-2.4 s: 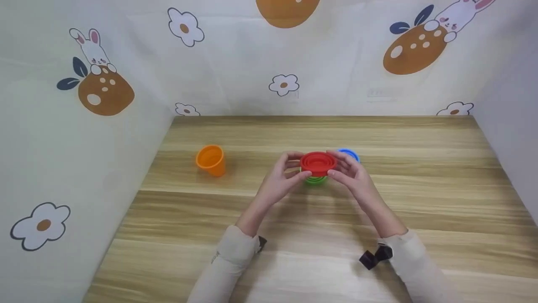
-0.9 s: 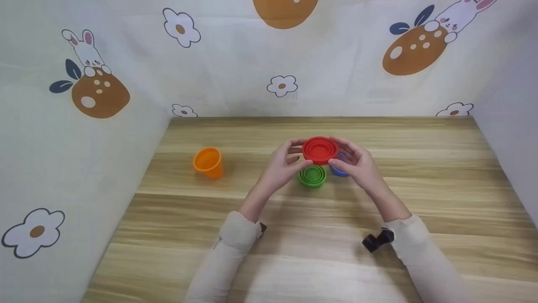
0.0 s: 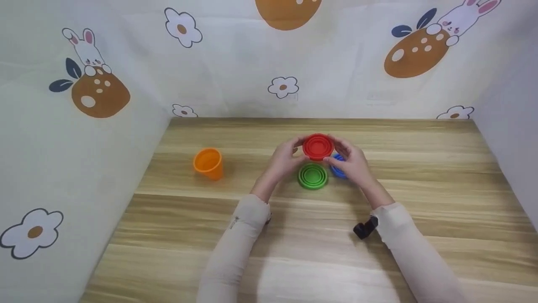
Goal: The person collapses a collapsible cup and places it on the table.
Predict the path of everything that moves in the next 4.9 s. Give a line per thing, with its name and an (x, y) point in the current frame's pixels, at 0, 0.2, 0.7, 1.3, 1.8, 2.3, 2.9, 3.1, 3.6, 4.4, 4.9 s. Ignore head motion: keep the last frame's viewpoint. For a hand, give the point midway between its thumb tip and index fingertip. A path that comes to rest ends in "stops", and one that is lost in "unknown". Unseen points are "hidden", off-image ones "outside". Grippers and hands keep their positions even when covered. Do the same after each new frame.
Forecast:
left hand: (306, 149) (306, 150) (306, 150) (304, 151) (304, 153) (304, 154) (304, 155) (304, 155) (303, 156) (298, 142) (286, 137)

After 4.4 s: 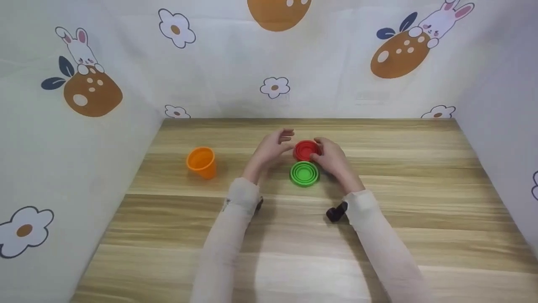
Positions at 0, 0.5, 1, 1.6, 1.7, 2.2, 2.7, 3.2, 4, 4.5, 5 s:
orange collapsible cup: (202, 162) (202, 162) (202, 162) (202, 162) (202, 162) (202, 162) (202, 162) (202, 162) (201, 160) (206, 158) (213, 156)
left hand: (290, 140) (278, 135) (260, 133) (232, 134) (225, 135) (203, 142) (190, 148) (188, 155) (198, 162) (202, 162) (209, 159)
right hand: (310, 149) (305, 145) (293, 142) (272, 148) (267, 151) (253, 159) (239, 167) (230, 171) (217, 176) (218, 174) (225, 172)

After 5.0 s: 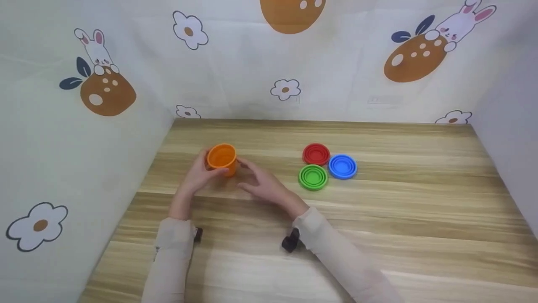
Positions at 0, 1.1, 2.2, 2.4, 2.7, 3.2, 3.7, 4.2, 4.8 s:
orange collapsible cup: (223, 159) (248, 155) (265, 153) (268, 153) (272, 152) (280, 152) (289, 155) (297, 161) (301, 165)
left hand: (218, 160) (240, 156) (258, 154) (261, 153) (265, 153) (273, 152) (282, 154) (290, 160) (295, 163)
right hand: (234, 173) (255, 169) (272, 168) (274, 167) (279, 167) (287, 166) (297, 165) (305, 161) (301, 169)

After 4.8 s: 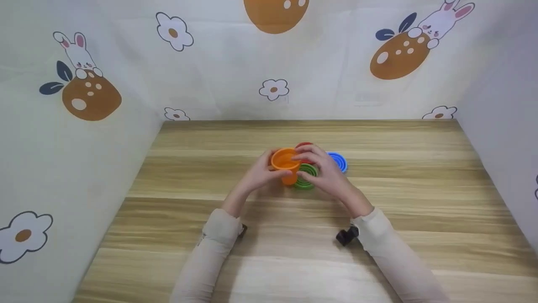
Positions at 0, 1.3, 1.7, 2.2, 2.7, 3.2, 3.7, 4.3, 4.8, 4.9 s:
orange collapsible cup: (287, 165) (295, 175) (296, 177) (296, 178) (295, 174) (292, 171) (294, 171) (295, 178) stops

